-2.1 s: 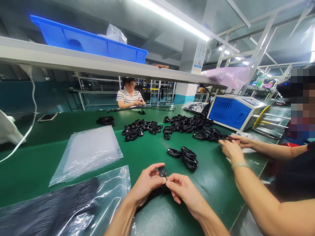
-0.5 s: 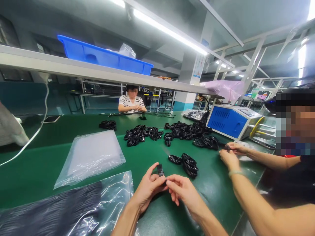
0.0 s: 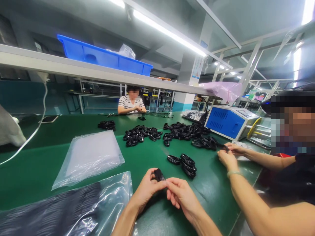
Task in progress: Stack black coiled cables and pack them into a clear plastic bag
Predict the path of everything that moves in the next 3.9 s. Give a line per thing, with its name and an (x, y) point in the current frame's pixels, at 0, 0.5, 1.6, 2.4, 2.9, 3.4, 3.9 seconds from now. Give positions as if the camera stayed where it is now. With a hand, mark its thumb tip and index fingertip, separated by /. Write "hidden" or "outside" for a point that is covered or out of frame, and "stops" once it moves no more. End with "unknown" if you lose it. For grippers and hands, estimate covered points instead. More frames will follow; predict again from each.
black coiled cable: (188, 170) (188, 170) (188, 170) (188, 170) (185, 171) (182, 173) (168, 175)
left hand: (166, 182)/(160, 170) (162, 188)/(160, 169) (160, 186)/(157, 167) (159, 188)/(157, 167) (163, 184)/(158, 168) stops
right hand: (164, 180)/(163, 187) (172, 162)/(170, 164) unknown

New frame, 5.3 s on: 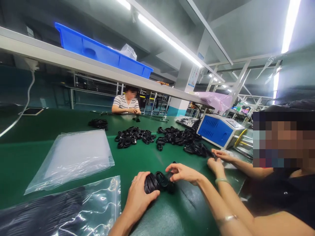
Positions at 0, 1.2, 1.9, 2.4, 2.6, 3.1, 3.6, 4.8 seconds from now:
stack of black coiled cables: (155, 183) (156, 179) (153, 178) (152, 178) (151, 179) (149, 183) (146, 184) (152, 175)
left hand: (155, 191)/(152, 175) (156, 191)/(152, 175) (155, 185)/(151, 171) (155, 185)/(151, 171) (154, 180)/(150, 170) (136, 171)/(141, 168) (134, 169)/(139, 168) (155, 179)/(147, 169)
right hand: (173, 180)/(167, 173) (159, 167)/(155, 167) (159, 167)/(154, 166) (156, 167)/(153, 166) (157, 168)/(153, 168) (159, 167)/(154, 167) (158, 167)/(154, 170) (166, 163)/(158, 167)

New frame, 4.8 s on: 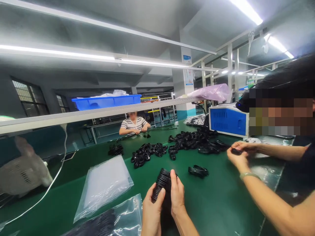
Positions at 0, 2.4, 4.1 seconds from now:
stack of black coiled cables: (163, 186) (144, 218) outside
clear plastic bag of cables: (111, 222) (111, 222) outside
left hand: (164, 188)/(159, 181) (137, 205)/(138, 199) outside
right hand: (172, 172)/(168, 177) (144, 196)/(145, 197) (157, 212)/(165, 229)

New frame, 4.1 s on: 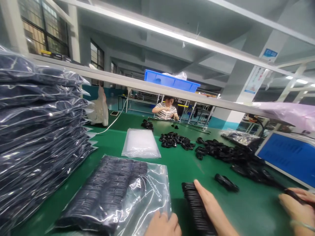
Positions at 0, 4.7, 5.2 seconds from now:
stack of black coiled cables: (197, 210) (127, 218) (130, 210)
clear plastic bag of cables: (118, 197) (120, 204) (120, 197)
right hand: (194, 179)/(194, 194) (132, 218)/outside unknown

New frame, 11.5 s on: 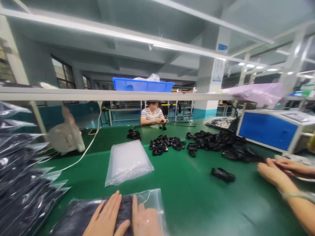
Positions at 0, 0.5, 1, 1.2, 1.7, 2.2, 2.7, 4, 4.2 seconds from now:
clear plastic bag of cables: (113, 215) (159, 195) hidden hidden hidden hidden hidden hidden hidden
black coiled cable: (192, 153) (192, 153) (192, 153) (193, 150) (186, 159) (184, 165) (187, 168) (192, 167) (190, 167)
left hand: (125, 225)/(125, 199) (162, 175)/(157, 165) (183, 152)/(182, 157) (181, 157)/(180, 162) (179, 156)/(178, 157) (189, 163)/(183, 156) (192, 169)/(191, 164) (190, 158)/(192, 162) (187, 156)/(190, 159)

